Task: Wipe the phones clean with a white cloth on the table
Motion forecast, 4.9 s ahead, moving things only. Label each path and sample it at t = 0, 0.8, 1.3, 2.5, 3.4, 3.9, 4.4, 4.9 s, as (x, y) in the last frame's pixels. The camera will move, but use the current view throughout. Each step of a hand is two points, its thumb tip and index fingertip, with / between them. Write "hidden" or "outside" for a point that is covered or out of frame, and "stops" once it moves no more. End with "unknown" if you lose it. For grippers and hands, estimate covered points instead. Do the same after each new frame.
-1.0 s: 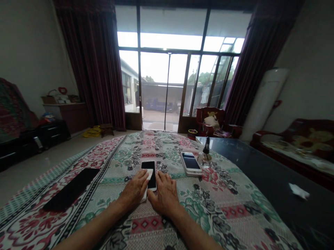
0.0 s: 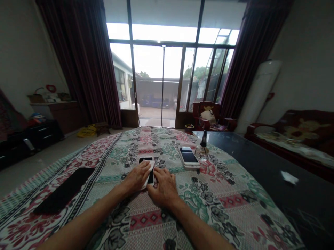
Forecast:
white cloth: (149, 169) (152, 160) (152, 166) (145, 159) (146, 160) (147, 157) (145, 157) (143, 172)
white smartphone with black screen: (147, 172) (147, 171) (147, 172) (145, 168) (146, 167) (145, 168) (144, 165) (145, 165)
left hand: (148, 174)/(155, 169) (153, 159)/(153, 155) (152, 171)/(153, 163) (145, 160)/(149, 155) (146, 161)/(147, 157) (146, 159)/(148, 154) (144, 159)/(148, 154) (142, 173)/(148, 166)
right hand: (150, 184)/(150, 173) (149, 184)/(151, 176) (150, 186)/(156, 165) (148, 186)/(148, 189) (147, 187)/(148, 190) (148, 182)/(146, 182) stops

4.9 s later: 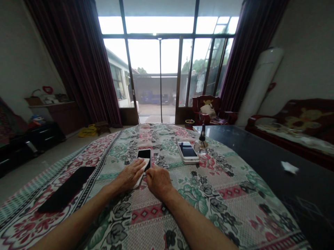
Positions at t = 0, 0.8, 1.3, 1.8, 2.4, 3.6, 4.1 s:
white cloth: (142, 168) (149, 154) (145, 169) (146, 154) (146, 167) (147, 156) (143, 163)
left hand: (142, 169)/(147, 162) (148, 157)/(152, 153) (145, 173)/(151, 167) (148, 152)/(152, 149) (146, 170)/(152, 170) (145, 160)/(153, 157) (139, 167)/(147, 164)
right hand: (148, 174)/(147, 177) (151, 172)/(149, 175) (151, 172)/(148, 174) (151, 172)/(149, 174) stops

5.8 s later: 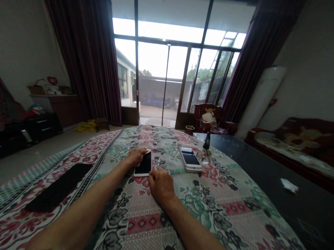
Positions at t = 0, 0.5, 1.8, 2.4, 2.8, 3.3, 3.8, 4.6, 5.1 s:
white cloth: (146, 151) (149, 162) (151, 166) (146, 158) (145, 152) (145, 156) (143, 158) (145, 173) (149, 165)
white smartphone with black screen: (144, 162) (145, 162) (144, 161) (144, 164) (143, 163) (142, 169) (141, 172) (142, 176) (142, 176)
left hand: (144, 154)/(151, 152) (145, 165)/(153, 165) (146, 169)/(155, 169) (141, 162)/(149, 159) (141, 155)/(148, 153) (140, 159)/(148, 157) (139, 161)/(147, 157) (150, 169)/(145, 175) (149, 165)/(150, 170)
right hand: (152, 175)/(151, 178) (152, 175)/(151, 176) (151, 174)/(150, 178) (145, 182)/(143, 179) (145, 182)/(142, 179) (143, 185)/(142, 187) (134, 199)/(131, 200) (133, 203)/(131, 203) (134, 203)/(131, 203)

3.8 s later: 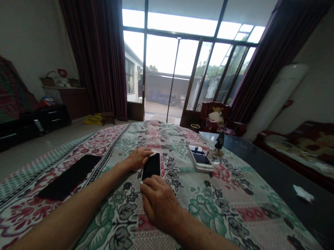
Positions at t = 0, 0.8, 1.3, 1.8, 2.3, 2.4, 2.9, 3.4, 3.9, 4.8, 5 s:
white cloth: (151, 153) (154, 169) (158, 161) (162, 157) (159, 163) (161, 162) (163, 164) (155, 155) (152, 169) (154, 155) (155, 156)
left hand: (147, 156)/(155, 153) (160, 166)/(154, 172) (158, 162)/(158, 166) (162, 160)/(167, 158) (157, 167)/(164, 168) (157, 164)/(165, 164) (161, 166)/(168, 168) (151, 160)/(159, 158) (149, 174)/(153, 173) (153, 157)/(157, 157) (153, 157)/(158, 157)
right hand: (145, 195)/(141, 196) (143, 199)/(141, 199) (144, 199)/(141, 199) (143, 199)/(141, 199) (144, 199)/(141, 199) (143, 200)/(141, 198) (144, 199)/(140, 198) (145, 199)/(140, 197) (142, 200)/(141, 197) stops

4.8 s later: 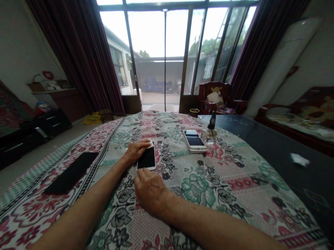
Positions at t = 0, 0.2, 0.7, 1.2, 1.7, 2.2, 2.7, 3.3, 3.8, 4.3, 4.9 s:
white cloth: (148, 144) (149, 145) (146, 148) (148, 159) (148, 161) (150, 148) (148, 143) (146, 159) (147, 148) (146, 149) (144, 161)
left hand: (147, 147)/(152, 146) (147, 147)/(152, 146) (147, 153)/(155, 151) (148, 164)/(153, 166) (147, 169)/(153, 167) (145, 155)/(154, 153) (146, 147)/(154, 144) (138, 166)/(152, 163) (141, 153)/(151, 150) (144, 156)/(156, 152) (142, 168)/(154, 166)
right hand: (138, 186)/(138, 185) (137, 187)/(138, 185) (137, 183)/(138, 182) (139, 181)/(140, 180) (140, 182)/(139, 182) (139, 182)/(139, 183) (139, 182)/(137, 183) (149, 179)/(147, 180) (150, 180)/(147, 179) (152, 175)/(149, 177) (154, 169)/(155, 167)

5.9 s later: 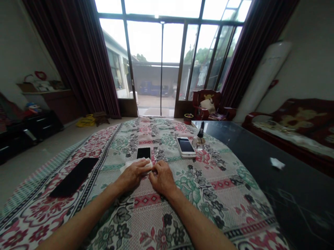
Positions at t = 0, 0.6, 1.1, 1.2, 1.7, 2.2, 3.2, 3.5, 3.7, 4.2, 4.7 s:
white cloth: (143, 165) (142, 159) (138, 153) (136, 160) (136, 154) (133, 153) (128, 159) (129, 155) (129, 153) (130, 155) (126, 168)
left hand: (145, 172)/(156, 170) (137, 164)/(148, 161) (135, 158)/(144, 155) (134, 165)/(143, 162) (137, 156)/(143, 155) (149, 151)/(152, 153) (145, 162)/(152, 162) unknown

